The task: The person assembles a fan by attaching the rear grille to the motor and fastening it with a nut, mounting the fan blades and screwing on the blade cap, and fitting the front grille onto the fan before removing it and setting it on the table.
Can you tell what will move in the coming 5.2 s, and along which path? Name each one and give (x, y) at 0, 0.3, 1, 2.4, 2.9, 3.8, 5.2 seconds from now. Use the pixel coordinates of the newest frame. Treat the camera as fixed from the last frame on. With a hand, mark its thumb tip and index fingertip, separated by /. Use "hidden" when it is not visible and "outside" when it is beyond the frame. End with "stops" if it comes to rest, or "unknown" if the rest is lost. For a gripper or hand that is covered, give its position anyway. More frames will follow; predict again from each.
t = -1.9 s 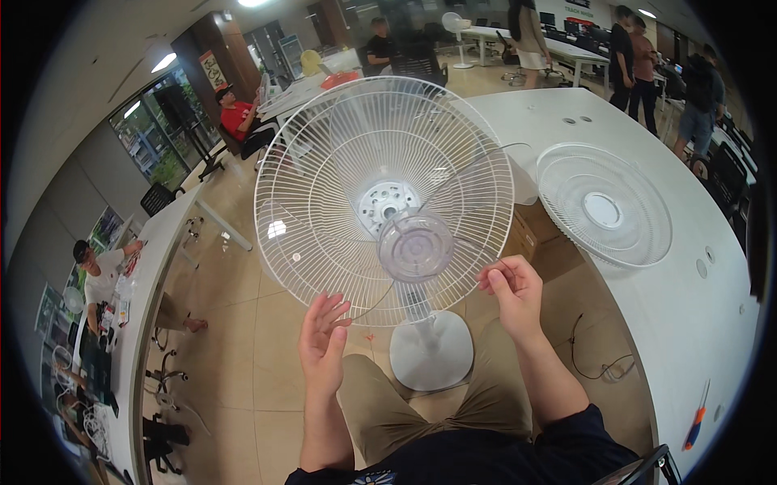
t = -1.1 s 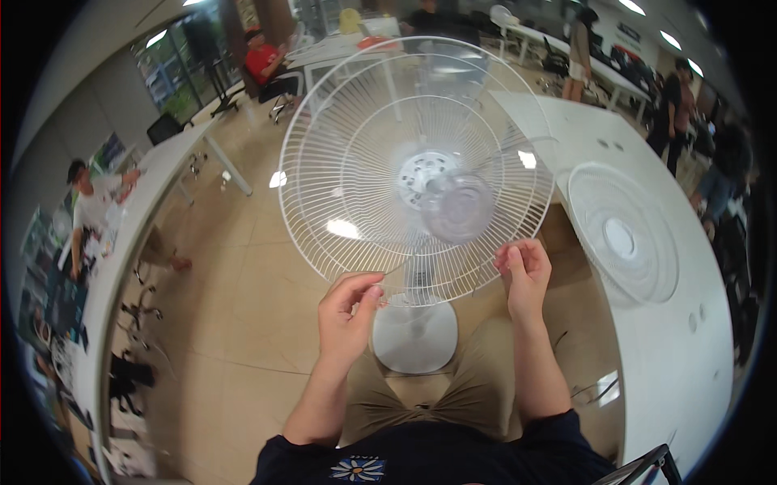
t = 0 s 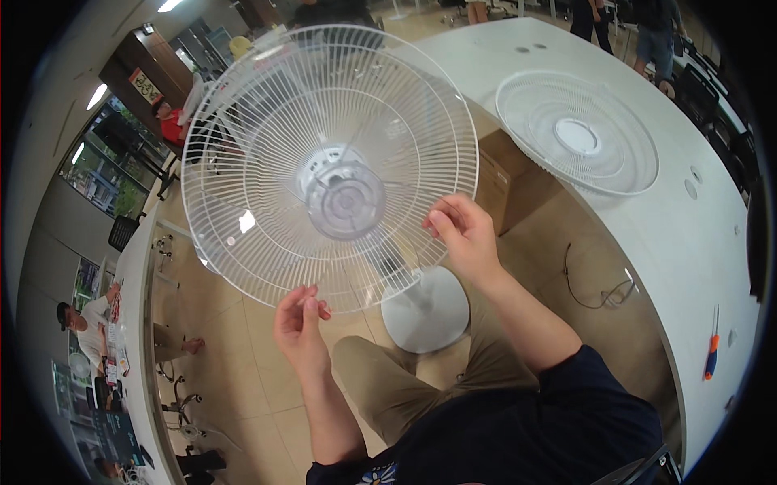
white blade cap: (731, 338) (731, 338) (731, 338) (728, 335) hidden (350, 206) (358, 199)
left hand: (313, 298)/(304, 286) (287, 305)/(271, 294) (280, 290)/(249, 275) (271, 275)/(258, 263) (283, 270)/(271, 256) (285, 280)/(282, 262) (368, 217)/(351, 194)
right hand: (434, 214)/(432, 211) (429, 208)/(427, 206) (429, 197)/(429, 192) (723, 340)/(729, 334) unknown

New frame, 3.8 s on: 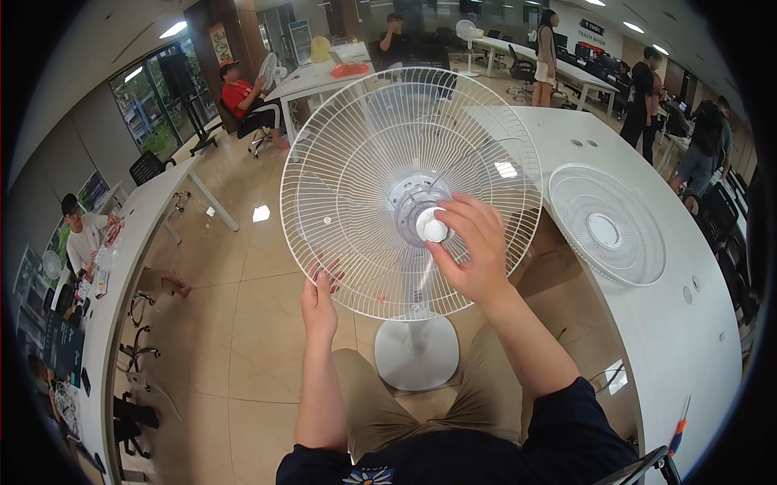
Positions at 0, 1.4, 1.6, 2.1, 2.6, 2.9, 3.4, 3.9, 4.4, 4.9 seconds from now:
white blade cap: (431, 224) (446, 218) (441, 217) (430, 215) (433, 214) (432, 214) (430, 215) stops
left hand: (321, 272)/(321, 256) (433, 240)/(433, 215) (431, 239)/(431, 216) (424, 235)/(421, 212) stops
right hand: (433, 246)/(436, 217) (466, 237)/(475, 214) (480, 230)/(481, 217) (414, 346)/(410, 334) (415, 379)/(414, 376) (417, 379)/(416, 376) (418, 382)/(418, 379) (446, 334)/(447, 327) (458, 244)/(478, 205) (447, 254)/(466, 217)

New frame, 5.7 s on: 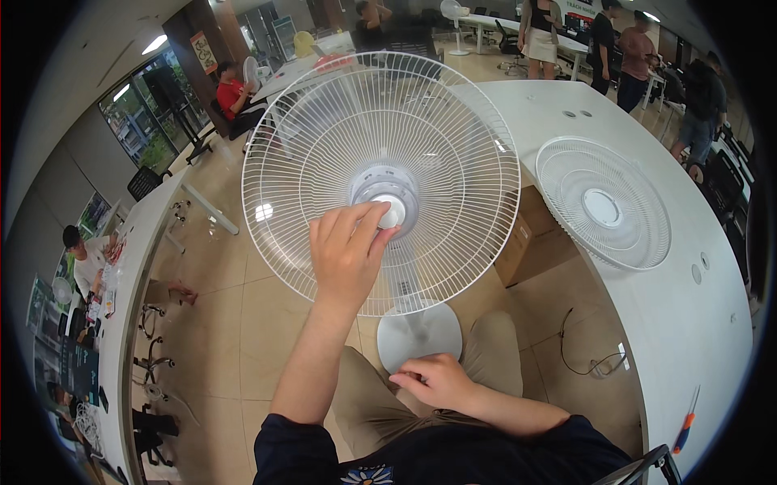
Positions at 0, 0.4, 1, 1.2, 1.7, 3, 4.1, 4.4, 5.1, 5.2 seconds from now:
clear plastic fan blades: (385, 204) (385, 204) (389, 204) (389, 204) (396, 258) stops
white blade cap: (387, 212) (390, 210) (392, 213) (392, 213) (386, 212) (399, 270) stops
white Toshiba front grille: (602, 206) (602, 206) (602, 206) (602, 206) (602, 206) (602, 206) (602, 206) (602, 206) (614, 202) (619, 203)
white pedestal fan with rear grille: (381, 190) (381, 190) (381, 190) (381, 190) (381, 190) (385, 192) (386, 225) (383, 224) (389, 213) (389, 213)
left hand: (394, 228)/(384, 208) (394, 227)/(390, 204) (393, 232)/(390, 203) (394, 231)/(388, 202) (390, 224)/(377, 205) (228, 216)/(249, 200) (236, 277)/(255, 251) (240, 269)/(254, 251) (343, 337)/(363, 332) (359, 341)/(379, 338)
right hand: (393, 381)/(403, 381) (410, 359)/(417, 357) (453, 219)/(461, 199) (448, 222)/(451, 211) (433, 237)/(434, 234) (516, 165)/(496, 169) (542, 212)/(513, 201) (538, 223)/(531, 214) (611, 248)/(623, 243) (625, 243)/(638, 239)

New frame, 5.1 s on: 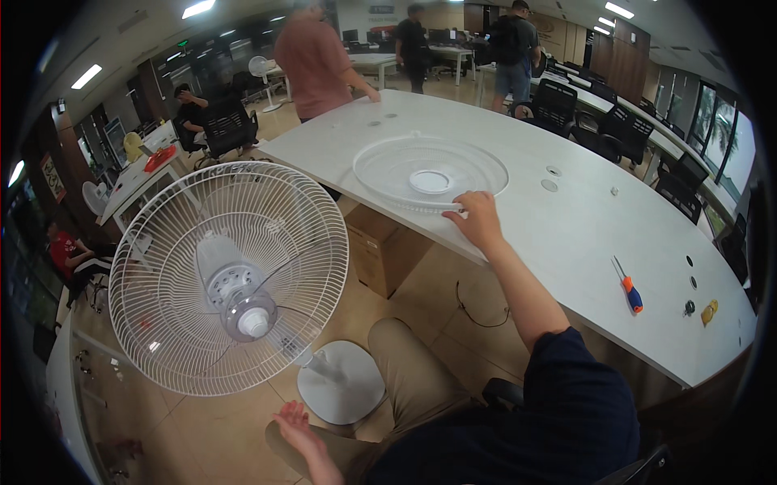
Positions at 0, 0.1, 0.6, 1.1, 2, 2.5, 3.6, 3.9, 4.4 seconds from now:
white Toshiba front grille: (431, 176) (435, 174) (520, 165) (498, 354) (326, 377) (260, 325) (239, 294) stops
left hand: (269, 415)/(284, 402) (283, 411)/(300, 400) (320, 384)/(335, 378) (334, 440)/(330, 393) (230, 464)/(257, 457) (156, 431)/(160, 400) (132, 384)/(146, 374) (133, 382)/(149, 375) (131, 380)/(150, 379)
right hand: (447, 214)/(456, 204) (457, 202)/(467, 192) (560, 91)/(569, 103) (672, 165)/(650, 152) (446, 282)/(416, 260) (392, 263)/(383, 234) (358, 247)/(357, 222) (359, 249)/(356, 225) (363, 255)/(361, 230)

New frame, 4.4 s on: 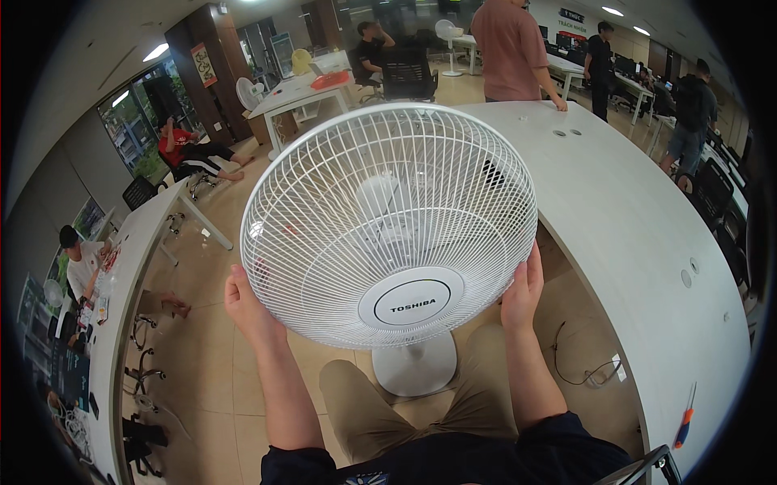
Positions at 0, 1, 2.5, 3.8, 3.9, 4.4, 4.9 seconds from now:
left hand: (234, 265)/(255, 273) (234, 264)/(255, 259) (244, 302)/(263, 270) (285, 322)/(293, 292) (288, 315)/(297, 287) (295, 317)/(302, 294) (300, 311)/(305, 289)
right hand: (521, 259)/(527, 234) (534, 217)/(511, 204) (546, 218)/(517, 203) (516, 269)/(496, 249) (515, 269)/(496, 249) (443, 323)/(409, 336) (441, 314)/(401, 313)

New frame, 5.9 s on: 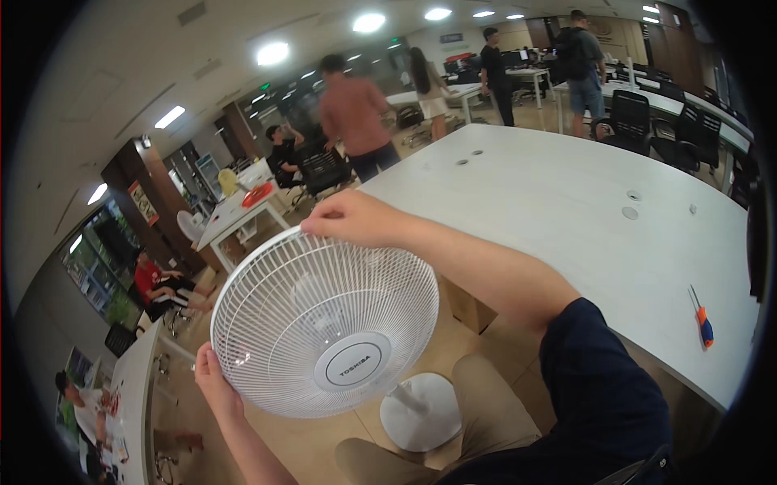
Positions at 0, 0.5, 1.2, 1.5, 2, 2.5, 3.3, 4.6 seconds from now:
left hand: (207, 350)/(215, 342) (212, 342)/(224, 338) (237, 393)/(249, 364) (238, 388)/(251, 357) (253, 395)/(255, 375) (380, 400)/(371, 397) (397, 400)/(386, 393) (384, 396)/(376, 391)
right hand: (307, 228)/(314, 231) (320, 219)/(325, 228) (438, 259)/(414, 275) (436, 259)/(411, 279) (450, 291)/(426, 305) (465, 372)/(469, 365) (471, 368)/(474, 363) (471, 367)/(473, 362)

